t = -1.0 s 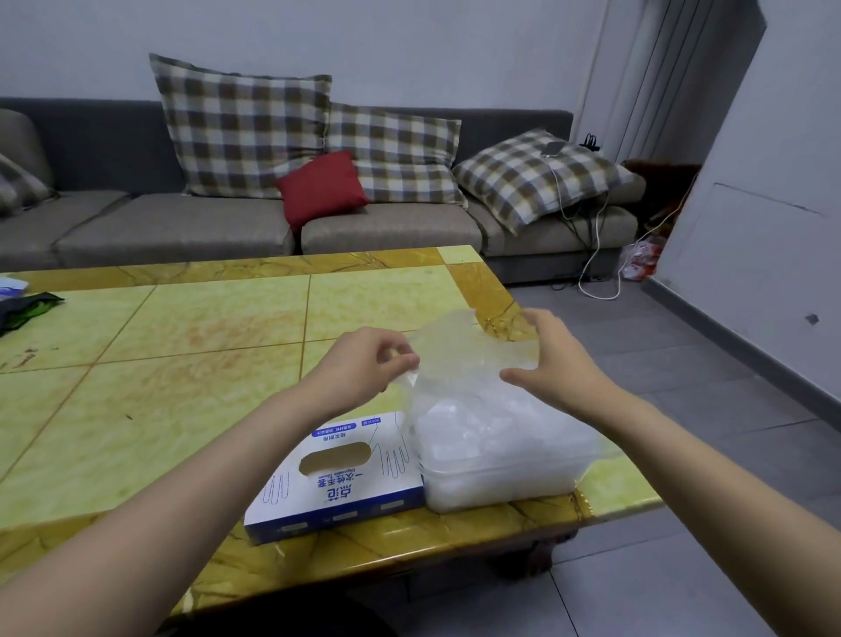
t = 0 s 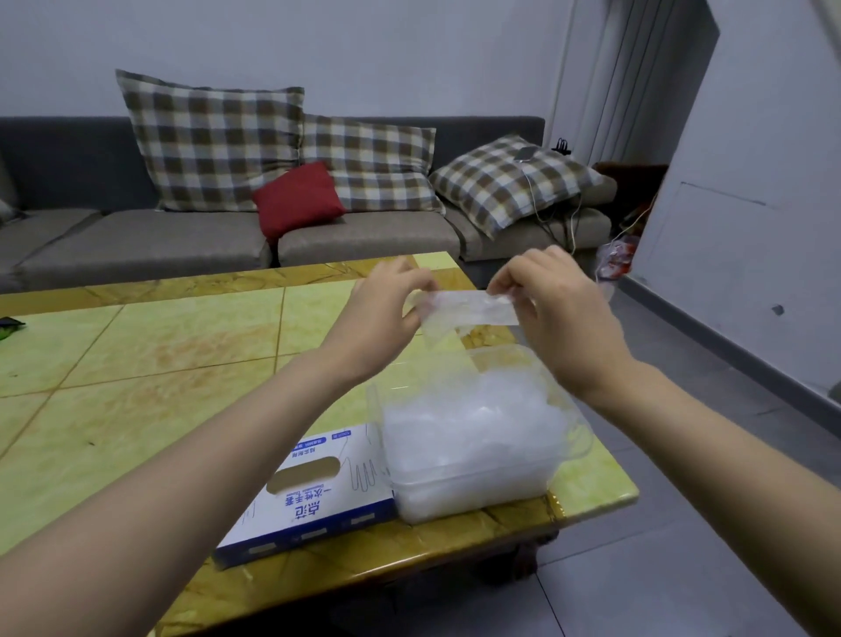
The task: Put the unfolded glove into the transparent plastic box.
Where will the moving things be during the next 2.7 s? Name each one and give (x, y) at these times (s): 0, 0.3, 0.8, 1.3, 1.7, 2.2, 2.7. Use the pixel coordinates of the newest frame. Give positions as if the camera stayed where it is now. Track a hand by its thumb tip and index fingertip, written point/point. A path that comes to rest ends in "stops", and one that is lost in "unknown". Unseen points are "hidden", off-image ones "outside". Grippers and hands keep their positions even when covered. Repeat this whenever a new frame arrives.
clear disposable plastic glove: (470, 311) (440, 405) (470, 433) (462, 446) hidden hidden hidden
left hand: (431, 296)/(439, 294) (391, 388)/(426, 392) (443, 449)/(458, 419) (411, 466)/(454, 429) (426, 380)/(435, 378) (327, 532)/(325, 484) (291, 507)/(281, 462)
right hand: (519, 292)/(500, 291) (482, 416)/(458, 418) (490, 439)/(470, 410) (502, 451)/(466, 415) (495, 401)/(461, 401) (348, 464)/(360, 423) (300, 455)/(317, 421)

